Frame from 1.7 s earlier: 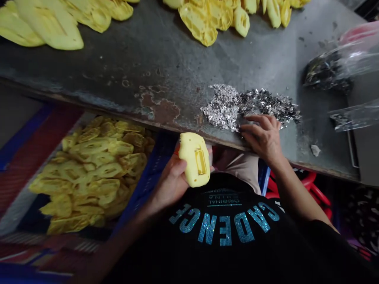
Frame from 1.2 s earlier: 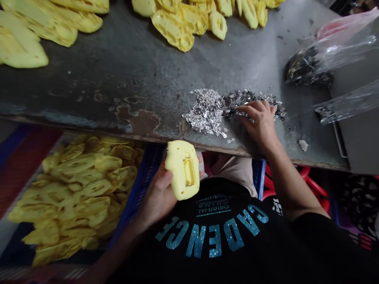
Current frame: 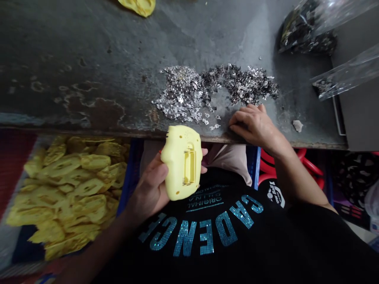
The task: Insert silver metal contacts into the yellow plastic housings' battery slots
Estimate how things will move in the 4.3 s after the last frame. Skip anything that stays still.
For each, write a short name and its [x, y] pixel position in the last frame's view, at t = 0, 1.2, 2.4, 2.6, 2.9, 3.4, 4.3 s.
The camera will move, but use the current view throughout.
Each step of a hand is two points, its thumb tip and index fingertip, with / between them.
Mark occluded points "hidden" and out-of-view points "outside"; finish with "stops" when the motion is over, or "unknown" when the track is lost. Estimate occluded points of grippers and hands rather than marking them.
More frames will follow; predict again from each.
yellow plastic housing: [182, 162] [195, 171] [198, 182] [199, 180] [201, 177] [200, 177] [205, 185]
small silver metal contact: hidden [203, 154] [205, 169] [209, 169] [209, 167] [210, 166] [217, 167]
left hand: [160, 161]/[192, 144] [177, 159]/[205, 145] [180, 176]/[213, 157] [181, 179]/[206, 158] [198, 191]/[194, 153] [191, 180]/[200, 152] [197, 180]/[215, 169]
right hand: [231, 124]/[231, 127] [205, 160]/[208, 157] [217, 172]/[207, 173] [215, 172]/[212, 172] [212, 167]/[215, 167] [216, 169]/[219, 169] [220, 171]/[222, 168]

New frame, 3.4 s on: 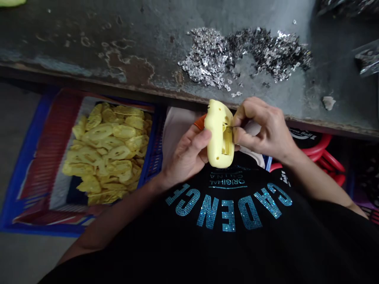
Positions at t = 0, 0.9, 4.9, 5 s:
yellow plastic housing: [220, 134] [224, 141] hidden hidden
small silver metal contact: [229, 125] [235, 130] hidden hidden
left hand: [214, 129]/[220, 114] [218, 130]/[233, 131] unknown
right hand: [235, 130]/[238, 129] [237, 136]/[240, 131] [254, 87]/[255, 82] [252, 88]/[250, 84]

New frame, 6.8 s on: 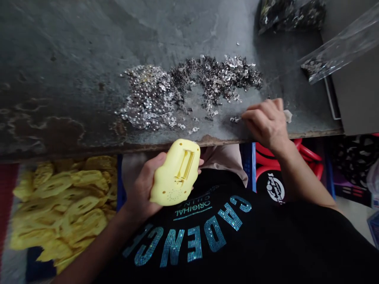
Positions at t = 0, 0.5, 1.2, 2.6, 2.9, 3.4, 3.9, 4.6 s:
yellow plastic housing: [176, 173] [177, 174] [180, 174] [185, 181] [183, 186] [191, 186] [189, 193] [183, 202]
small silver metal contact: hidden hidden hidden [242, 126] [241, 128] [220, 152] [191, 170] [194, 171]
left hand: [166, 150]/[195, 154] [163, 152]/[192, 154] [170, 152]/[195, 154] [178, 157]/[199, 156] [174, 162]/[198, 160] [180, 161]/[207, 158] [173, 166]/[208, 158] [176, 184]/[204, 173]
right hand: [242, 117]/[240, 119] [252, 124]/[245, 123] [239, 124]/[243, 128] [245, 128]/[245, 127] [243, 128]/[244, 125] [227, 155]/[224, 158] [200, 179]/[194, 175] [203, 175]/[194, 177]

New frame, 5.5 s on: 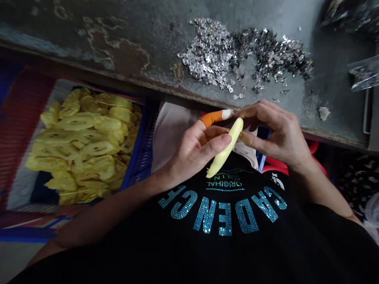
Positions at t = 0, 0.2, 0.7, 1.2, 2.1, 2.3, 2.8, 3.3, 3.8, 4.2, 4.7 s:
yellow plastic housing: [226, 148] [233, 143] [233, 144] [188, 116] [221, 134] [222, 136] [227, 140] [228, 141] [226, 139] [225, 142] [224, 143]
small silver metal contact: hidden hidden hidden hidden [241, 123] [239, 128] [239, 129] [237, 129] [233, 127] hidden hidden
left hand: [233, 136]/[231, 117] [232, 157]/[236, 123] [228, 156]/[239, 129] [200, 140]/[201, 98] [216, 124]/[230, 112] [218, 125]/[231, 112] [214, 119]/[237, 127] [223, 122]/[237, 127] [217, 125]/[232, 120] [217, 122]/[239, 128] [215, 124]/[238, 131]
right hand: [236, 134]/[233, 123] [237, 135]/[237, 123] [240, 131]/[243, 119] [228, 120]/[227, 116] [243, 120]/[241, 124] [241, 128]/[241, 131] [241, 131]/[245, 134] [237, 129]/[241, 132] [237, 129]/[236, 129] [236, 139]/[225, 132] [239, 144]/[227, 133]

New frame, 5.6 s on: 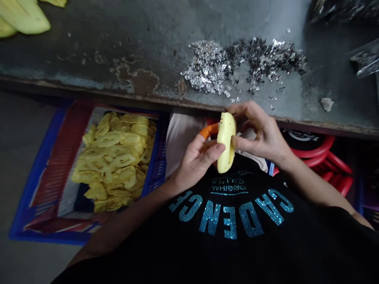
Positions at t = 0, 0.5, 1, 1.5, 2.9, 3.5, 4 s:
yellow plastic housing: [226, 142] [230, 133] [210, 120] [220, 125] [227, 141] [226, 139] [227, 137]
small silver metal contact: hidden hidden hidden [238, 110] [235, 131] [235, 128] [234, 127]
left hand: [220, 143]/[223, 128] [230, 145]/[225, 137] [196, 117]/[208, 103] [202, 121]/[224, 119] [220, 136]/[241, 137] [213, 128]/[239, 125] [213, 134]/[228, 116]
right hand: [226, 141]/[224, 117] [235, 133]/[239, 110] [237, 90]/[234, 93] [242, 111]/[241, 111] [244, 138]/[236, 136] [242, 140]/[232, 129] [249, 136]/[237, 129]

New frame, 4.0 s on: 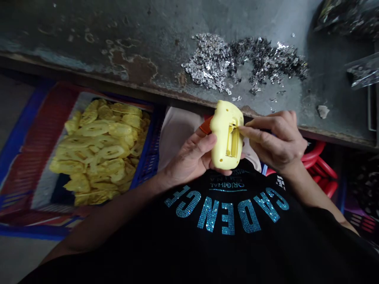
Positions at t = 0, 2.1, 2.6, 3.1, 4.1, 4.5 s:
yellow plastic housing: hidden outside [178, 41] [189, 70] [212, 132] [215, 137]
small silver metal contact: hidden hidden hidden [267, 110] [235, 111] [230, 113]
left hand: [214, 131]/[229, 114] [131, 108]/[138, 103] [185, 58]/[175, 44] unknown
right hand: [250, 136]/[239, 129] [200, 4]/[197, 7] [184, 29]/[176, 15] [270, 115]/[268, 115] [237, 123]/[231, 119] [238, 125]/[227, 120]

